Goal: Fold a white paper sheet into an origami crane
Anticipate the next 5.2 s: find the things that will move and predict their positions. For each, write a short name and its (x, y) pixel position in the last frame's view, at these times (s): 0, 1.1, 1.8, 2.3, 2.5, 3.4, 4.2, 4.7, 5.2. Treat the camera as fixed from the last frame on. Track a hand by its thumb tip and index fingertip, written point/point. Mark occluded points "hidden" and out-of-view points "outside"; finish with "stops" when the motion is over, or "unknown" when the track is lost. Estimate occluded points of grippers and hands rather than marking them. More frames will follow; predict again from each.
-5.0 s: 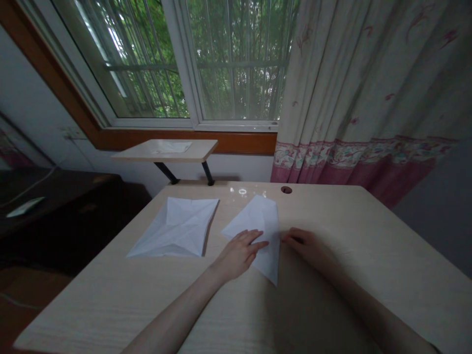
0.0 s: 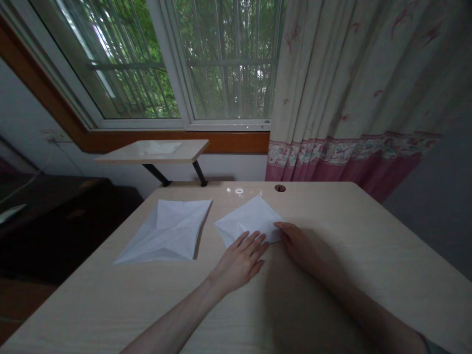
white origami paper sheet: (252, 223) (260, 222) (273, 230) stops
left hand: (265, 263)/(270, 245) (260, 252)/(263, 240) (258, 256)/(265, 247) (260, 259)/(268, 247) (261, 259)/(268, 247) (256, 250)/(260, 248) (255, 242)/(251, 242) (257, 249)/(253, 241) (260, 257)/(262, 247)
right hand: (287, 234)/(275, 226) (282, 249)/(269, 239) (282, 254)/(276, 254) (279, 246)/(277, 247) (278, 241)/(279, 245) (277, 239)/(274, 244) stops

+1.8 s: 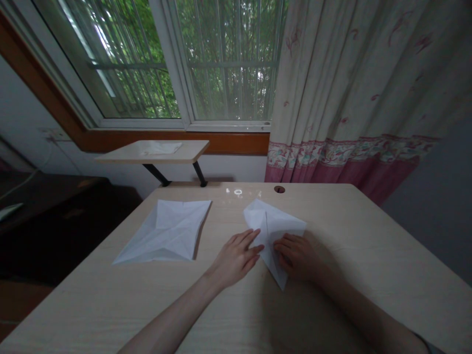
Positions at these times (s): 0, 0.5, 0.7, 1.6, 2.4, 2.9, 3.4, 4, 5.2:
left hand: (257, 257)/(264, 248) (259, 260)/(267, 248) (260, 260)/(267, 248) (255, 251)/(259, 249) (254, 243)/(251, 243) (256, 250)/(252, 242) (259, 258)/(261, 248) (261, 274)/(259, 248) (267, 297)/(261, 245)
right hand: (281, 255)/(275, 255) (278, 247)/(276, 248) (277, 242)/(278, 246) (276, 240)/(273, 245) (274, 242)/(273, 248) stops

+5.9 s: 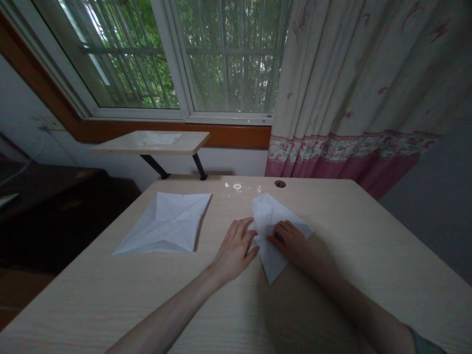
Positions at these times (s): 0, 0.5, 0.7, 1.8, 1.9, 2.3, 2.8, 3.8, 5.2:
white origami paper sheet: (274, 224) (273, 223) (273, 223) (267, 222) (267, 222) (263, 223) (261, 221) (263, 219) (263, 215)
left hand: (256, 247)/(259, 236) (254, 243)/(258, 235) (253, 241)/(258, 233) (261, 255)/(265, 250) (262, 258)/(267, 249) (260, 249)/(263, 240) (264, 260)/(258, 233) (260, 250)/(261, 246) (257, 244)/(257, 245)
right hand: (272, 235)/(274, 239) (275, 233)/(270, 230) (276, 233)/(270, 231) (275, 236)/(267, 231) (276, 238)/(266, 232) (281, 234)/(272, 229) (278, 238)/(271, 229) (279, 242)/(270, 235) (290, 226)/(300, 206)

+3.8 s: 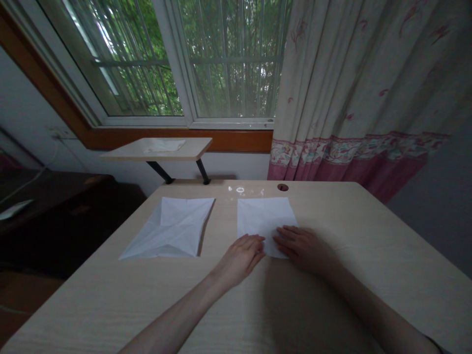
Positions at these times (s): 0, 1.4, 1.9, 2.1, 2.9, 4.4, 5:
left hand: (263, 254)/(264, 251) (261, 248)/(260, 250) (262, 252)/(263, 254) (262, 253)/(265, 254) (263, 258)/(268, 258) (268, 265)/(275, 244) (263, 253)/(266, 242)
right hand: (283, 246)/(274, 239) (293, 230)/(303, 210) (289, 229)/(293, 224) (289, 230)/(289, 223) (283, 237)/(277, 218) (286, 238)/(275, 221) (280, 241)/(273, 220)

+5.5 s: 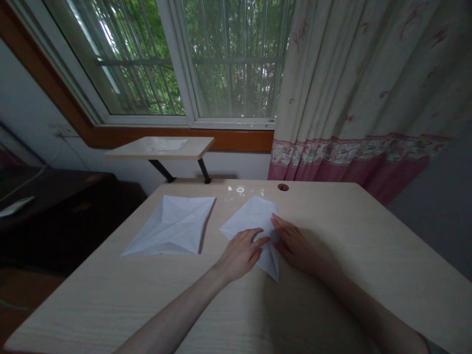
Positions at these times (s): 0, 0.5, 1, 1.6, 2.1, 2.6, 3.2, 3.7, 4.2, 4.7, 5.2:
right hand: (280, 241)/(273, 221) (284, 237)/(275, 220) (286, 235)/(281, 230) (285, 235)/(286, 238) (284, 237)/(285, 242) (283, 242)/(285, 247) (281, 253)/(285, 256) (281, 264)/(287, 265) (284, 271)/(287, 272) (284, 277)/(287, 276) (280, 279)/(287, 273)

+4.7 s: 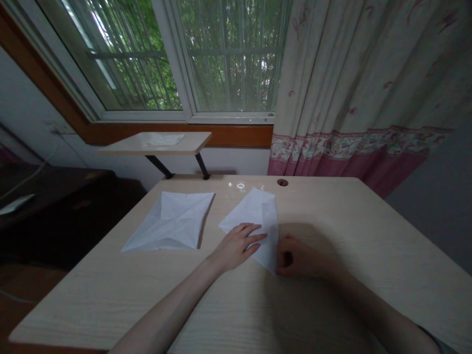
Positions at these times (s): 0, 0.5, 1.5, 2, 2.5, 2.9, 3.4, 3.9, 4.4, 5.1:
right hand: (283, 271)/(286, 270) (278, 273)/(285, 267) (282, 232)/(270, 226) (285, 229)/(279, 231) (285, 227)/(282, 232) (284, 228)/(282, 234) (279, 231)/(281, 236) (279, 231)/(279, 235) (280, 234)/(271, 225) (281, 235)/(273, 227)

